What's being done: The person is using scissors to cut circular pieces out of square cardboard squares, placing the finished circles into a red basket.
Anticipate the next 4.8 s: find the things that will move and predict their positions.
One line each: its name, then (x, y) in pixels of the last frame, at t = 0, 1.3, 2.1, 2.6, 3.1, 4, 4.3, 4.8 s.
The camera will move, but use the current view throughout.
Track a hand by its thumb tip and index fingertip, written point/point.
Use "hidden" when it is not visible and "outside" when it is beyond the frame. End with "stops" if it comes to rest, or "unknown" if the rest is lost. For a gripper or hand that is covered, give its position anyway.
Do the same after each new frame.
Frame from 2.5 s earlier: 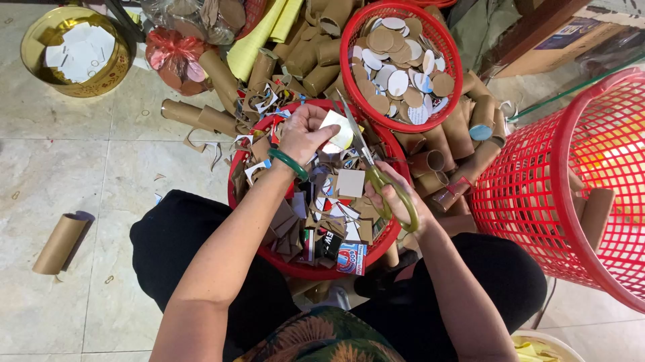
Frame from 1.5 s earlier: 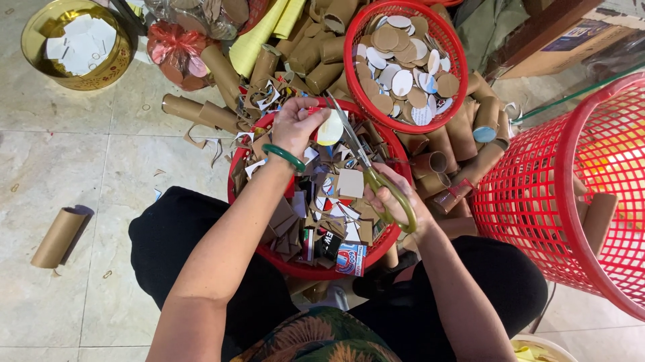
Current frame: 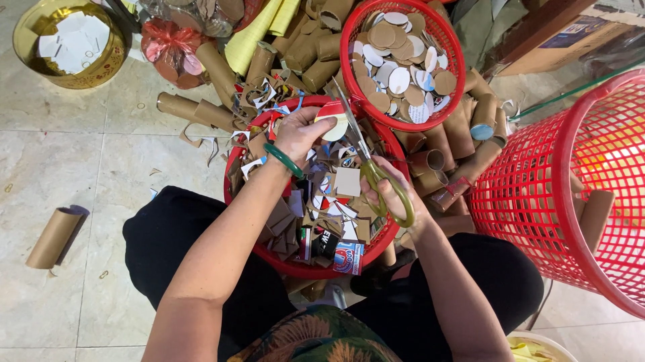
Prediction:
scissors with olive-gold handles: (368, 160) (369, 166) (373, 162) (394, 157) (419, 152) (382, 166) stops
white cardboard piece with red and yellow print: (332, 122) (332, 138) (320, 119) (356, 83) (404, 80) stops
pale grey cardboard piece: (348, 181) (348, 181) (348, 181) (348, 181) (349, 163) (352, 129) (354, 129) (356, 133)
left hand: (332, 121)/(332, 113) (335, 134)/(336, 131) (319, 114)/(320, 111) (341, 121)/(341, 116) (346, 180)/(353, 168) (348, 130)/(343, 113) stops
right hand: (384, 184)/(357, 161) (388, 192)/(361, 164) (387, 184)/(361, 166) (400, 173)/(384, 160) (433, 151)/(402, 154) (394, 193)/(380, 160) (398, 193)/(378, 162) (407, 191)/(382, 159)

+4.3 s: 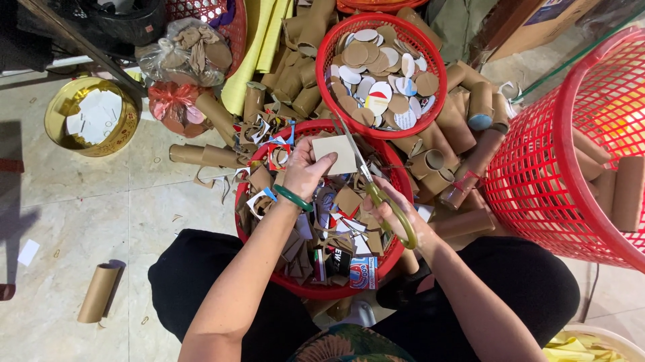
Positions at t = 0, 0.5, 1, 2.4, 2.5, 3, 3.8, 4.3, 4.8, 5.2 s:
pale grey cardboard piece: (334, 155) (335, 158) (336, 155) (321, 162) (319, 161) (320, 152) (313, 148) (320, 152) (324, 153) (324, 147)
left hand: (333, 155)/(326, 140) (334, 156)/(328, 143) (329, 152)/(322, 141) (320, 150)/(312, 142) (319, 147)/(308, 137) (324, 153)/(319, 144) (318, 150)/(306, 138) (325, 154)/(315, 138) (324, 155)/(315, 141) (322, 148)/(309, 135)
right hand: (383, 209)/(366, 180) (388, 207)/(369, 176) (385, 204)/(368, 171) (384, 208)/(359, 185) (384, 204)/(358, 188) (371, 208)/(349, 185) (378, 203)/(360, 179) (380, 204)/(356, 180) (376, 205)/(362, 173) (382, 203)/(362, 180)

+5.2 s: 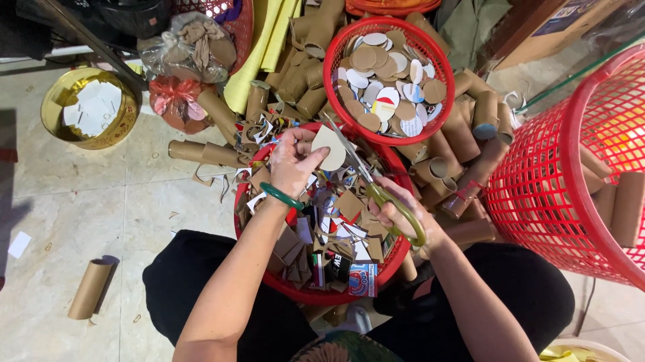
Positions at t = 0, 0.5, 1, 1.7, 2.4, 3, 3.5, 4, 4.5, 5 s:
scissors with olive-gold handles: (371, 184) (369, 181) (368, 185) (361, 188) (363, 186) (365, 187) (368, 188) (368, 190) (366, 186) (407, 170)
pale grey cardboard piece: (329, 149) (335, 153) (325, 150) (323, 157) (328, 161) (322, 159) (324, 157) (315, 154) (306, 131) (391, 103)
brown cardboard piece with blue and white back: (349, 205) (349, 205) (349, 205) (349, 205) (349, 205) (349, 205) (349, 205) (349, 205) (349, 205) (346, 185)
left hand: (326, 150)/(314, 137) (331, 156)/(324, 145) (317, 145)/(313, 137) (332, 157)/(329, 149) (337, 162)/(337, 154) (328, 160)/(327, 152) (326, 161)/(325, 154) (314, 154)/(313, 148) (298, 137)/(302, 132) (343, 216)/(357, 200)
right hand: (387, 209)/(366, 184) (386, 207)/(364, 176) (381, 206)/(357, 189) (372, 213)/(359, 182) (381, 210)/(357, 187) (385, 209)/(362, 186) (385, 209)/(359, 188) (379, 213)/(364, 193) (372, 207)/(363, 192) (422, 168)/(394, 175)

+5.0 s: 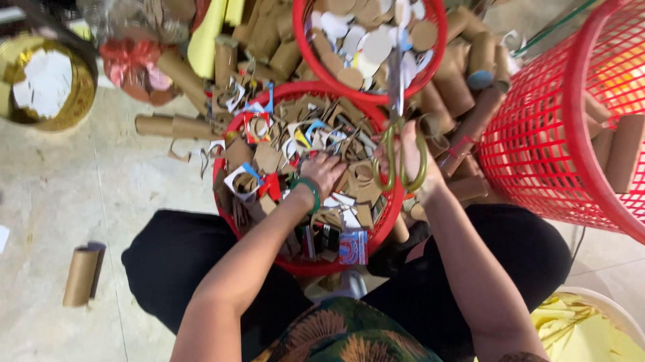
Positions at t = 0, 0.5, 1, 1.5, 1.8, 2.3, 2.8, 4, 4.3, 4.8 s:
scissors with olive-gold handles: (396, 123) (372, 137) (350, 144) (351, 144) (358, 142) (361, 145) (361, 145) (354, 153) (350, 150) (360, 147)
pale grey cardboard piece: (377, 46) (360, 67) stops
brown cardboard piece with blue and white back: (328, 140) (328, 121) (312, 109) (304, 107) (310, 111) (312, 113) (317, 111) (309, 125) (307, 112) (312, 110)
left hand: (332, 177)/(345, 159) (325, 133)/(316, 120) (318, 117)/(315, 102) (305, 109)/(305, 95) (311, 115)/(304, 96) (312, 114)/(306, 94) (314, 114)/(309, 94) (311, 117)/(307, 107) (307, 107)/(298, 97) (314, 115)/(312, 103)
right hand: (412, 120)/(382, 130) (377, 153)/(367, 136) (359, 171)/(349, 135) (370, 168)/(343, 140) (376, 169)/(358, 134) (374, 170)/(351, 145) (381, 164)/(364, 139) (374, 180)/(348, 148) (364, 178)/(340, 151) (377, 169)/(356, 142)

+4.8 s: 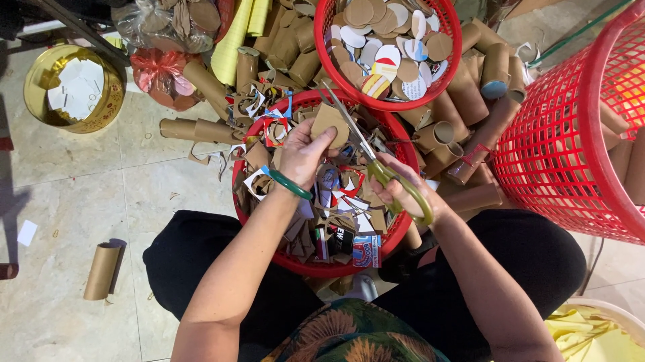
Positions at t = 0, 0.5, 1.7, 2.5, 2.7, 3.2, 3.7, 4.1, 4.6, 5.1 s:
scissors with olive-gold handles: (375, 163) (377, 164) (377, 168) (381, 170) (387, 165) (401, 140) (410, 137) (394, 154) (377, 161) (372, 160)
brown cardboard piece with blue and white back: (330, 127) (336, 134) (335, 143) (322, 133) (314, 113) (360, 63) (408, 61) stops
brown cardboard piece with dark and white back: hidden hidden hidden hidden hidden hidden hidden (329, 140) (326, 127) (329, 120)
left hand: (330, 131)/(328, 119) (337, 138)/(340, 128) (338, 142)/(342, 134) (314, 126)/(317, 120) (306, 115)/(306, 110) (328, 138)/(332, 137) (306, 174)/(304, 141) (319, 148)/(319, 123) (323, 128)/(321, 120) (324, 130)/(325, 118)
right hand: (392, 185)/(371, 157) (403, 188)/(376, 156) (401, 191)/(373, 161) (390, 193)/(369, 171) (399, 168)/(371, 169) (409, 154)/(388, 146) (424, 135)/(395, 142) (403, 164)/(393, 147) (395, 180)/(375, 155) (388, 181)/(368, 152)

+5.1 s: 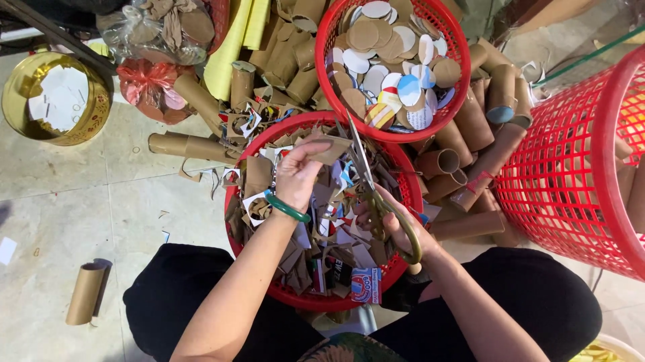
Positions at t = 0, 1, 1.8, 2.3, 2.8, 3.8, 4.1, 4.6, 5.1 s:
brown cardboard piece with dark and white back: (329, 150) (332, 156) (329, 152) (335, 157) (332, 152) (330, 159) (331, 165) (330, 151) (333, 152)
left hand: (323, 160)/(325, 147) (336, 158)/(325, 145) (332, 157)/(320, 134) (333, 161)/(332, 144) (329, 156)/(328, 141) (330, 159)/(327, 146) (331, 160)/(327, 148) (330, 152)/(322, 138) (335, 156)/(332, 142)
right hand: (391, 221)/(368, 182) (373, 223)/(369, 178) (382, 216)/(363, 187) (387, 222)/(370, 177) (389, 220)/(368, 181) (391, 225)/(363, 188) (387, 225)/(366, 184) (385, 221)/(363, 188) (393, 221)/(364, 187)

